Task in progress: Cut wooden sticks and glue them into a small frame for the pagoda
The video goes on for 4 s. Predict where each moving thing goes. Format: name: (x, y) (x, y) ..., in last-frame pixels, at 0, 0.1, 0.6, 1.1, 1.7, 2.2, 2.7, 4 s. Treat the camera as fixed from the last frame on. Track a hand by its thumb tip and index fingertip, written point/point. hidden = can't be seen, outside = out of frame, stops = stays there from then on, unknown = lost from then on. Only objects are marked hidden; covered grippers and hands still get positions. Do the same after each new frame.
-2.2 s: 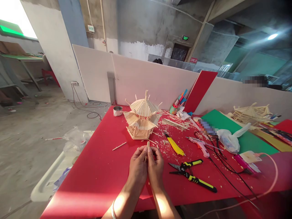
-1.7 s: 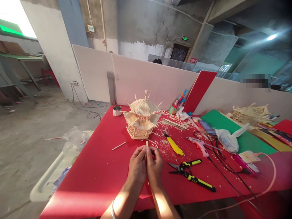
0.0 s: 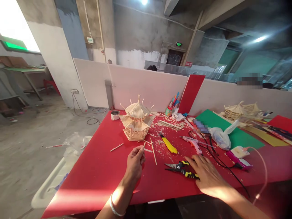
black and yellow snips: (183, 170) (184, 166) (161, 157) (157, 156) (161, 158) (164, 161) (165, 161) (171, 176)
short wooden stick: (144, 147) (144, 146) (143, 147) (144, 146) (148, 148) (151, 152) (152, 154) (147, 158)
left hand: (145, 146)/(144, 151) (146, 146)/(144, 151) (144, 147)/(143, 149) (145, 147)/(143, 150) (150, 149)/(148, 160) (152, 153)/(152, 158) (151, 157)/(152, 161) (150, 156)/(148, 166)
right hand: (200, 177)/(184, 158) (199, 177)/(187, 158) (169, 169)/(161, 152) (162, 165)/(161, 152) (167, 169)/(162, 158) (171, 173)/(163, 158) (172, 174)/(162, 161) (182, 192)/(176, 189)

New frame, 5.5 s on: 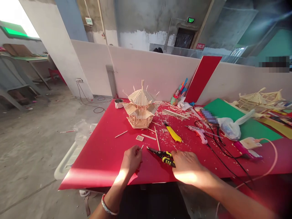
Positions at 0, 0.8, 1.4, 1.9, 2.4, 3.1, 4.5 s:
black and yellow snips: (165, 158) (161, 158) (151, 167) (144, 163) (125, 166) (147, 156) (156, 157)
short wooden stick: (141, 148) (136, 146) (125, 148) (128, 149) (128, 148) (124, 146) (124, 147)
left hand: (140, 150)/(142, 155) (136, 149)/(137, 153) (127, 147)/(128, 151) (128, 150)/(131, 152) (127, 150)/(132, 152) (123, 148)/(127, 150) (124, 149)/(127, 150)
right hand: (177, 166)/(174, 160) (176, 167)/(172, 163) (169, 174)/(164, 164) (165, 167)/(165, 163) (147, 161)/(151, 163) (164, 162)/(166, 161) (127, 144)/(128, 141)

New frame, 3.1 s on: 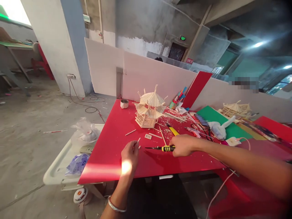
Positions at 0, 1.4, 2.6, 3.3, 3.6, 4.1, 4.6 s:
black and yellow snips: (165, 148) (173, 148) (173, 148) (173, 148) (162, 149) (174, 152) (165, 148)
short wooden stick: (138, 142) (141, 142) (150, 141) (139, 140) (139, 141) (144, 141) (150, 138)
tiny wooden stick piece: hidden (145, 138) (153, 139) (146, 139) stops
left hand: (138, 143)/(140, 146) (144, 142)/(141, 145) (152, 141)/(151, 143) (143, 141)/(140, 145) (142, 142)/(140, 144) (148, 141)/(145, 144) (153, 140)/(150, 146)
right hand: (177, 154)/(177, 154) (146, 137)/(143, 137) (153, 138)/(149, 138) (142, 142)/(141, 146) (158, 160)/(156, 139) (179, 163)/(173, 158) (174, 161)/(165, 146)

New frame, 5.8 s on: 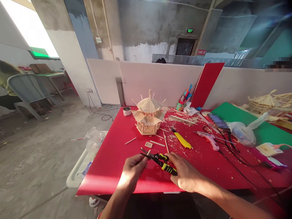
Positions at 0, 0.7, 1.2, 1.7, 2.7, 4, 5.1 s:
black and yellow snips: (163, 162) (167, 167) (174, 171) (190, 171) (194, 154) stops
yellow utility knife: (182, 139) (182, 139) (182, 139) (182, 139) (183, 138) (164, 146) (160, 145)
short wooden stick: (148, 154) (152, 158) (152, 156) (154, 151) (158, 145) (151, 145) (153, 144)
left hand: (149, 157)/(149, 164) (152, 164)/(152, 167) (155, 157)/(154, 164) (162, 151)/(158, 141) (164, 144)/(161, 146) (155, 141)/(154, 145) (155, 142)/(154, 143)
right hand: (174, 176)/(164, 163) (179, 181)/(166, 164) (186, 189)/(178, 182) (199, 194)/(184, 190) (183, 143)/(184, 138) (169, 146)/(163, 140) (154, 140)/(153, 141)

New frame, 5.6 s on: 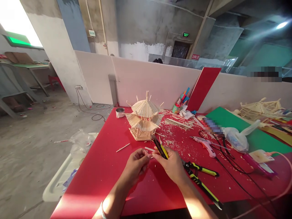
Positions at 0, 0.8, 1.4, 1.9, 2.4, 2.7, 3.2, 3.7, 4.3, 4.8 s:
yellow utility knife: (162, 149) (162, 158) (162, 158) (180, 150) (172, 158) (166, 164) (164, 165) (165, 168) stops
tiny wooden stick piece: hidden hidden hidden hidden (136, 158) (136, 158) (142, 159) (150, 161) stops
left hand: (153, 153)/(149, 159) (150, 153)/(148, 157) (150, 154)/(147, 159) (146, 156)/(144, 163) (128, 153)/(128, 160) (130, 156)/(133, 151) (142, 159)/(141, 163) (153, 160)/(149, 164) (153, 160)/(151, 166) (154, 161)/(151, 166)
right hand: (153, 153)/(153, 153) (164, 164)/(160, 152) (163, 163)/(159, 152) (178, 152)/(175, 144) (171, 159)/(169, 150) (165, 165)/(163, 156) (163, 169)/(160, 159) (164, 173)/(160, 161) stops

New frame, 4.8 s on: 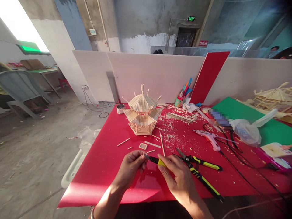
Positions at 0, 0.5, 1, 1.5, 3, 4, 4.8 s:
yellow utility knife: (160, 162) (160, 162) (159, 163) (170, 158) (163, 160) (164, 160) (164, 167)
tiny wooden stick piece: (146, 155) (145, 155) (145, 157) (145, 156) (154, 158) (153, 165) (150, 160)
left hand: (148, 155)/(147, 160) (148, 155)/(147, 160) (148, 156)/(147, 161) (147, 156)/(144, 161) (155, 160)/(155, 158) (155, 163)/(152, 173) (150, 161)/(151, 168)
right hand: (161, 166)/(157, 155) (161, 167)/(157, 155) (161, 168)/(156, 157) (171, 163)/(168, 151) (154, 159)/(151, 155) (153, 164)/(154, 163) (166, 170)/(161, 160)

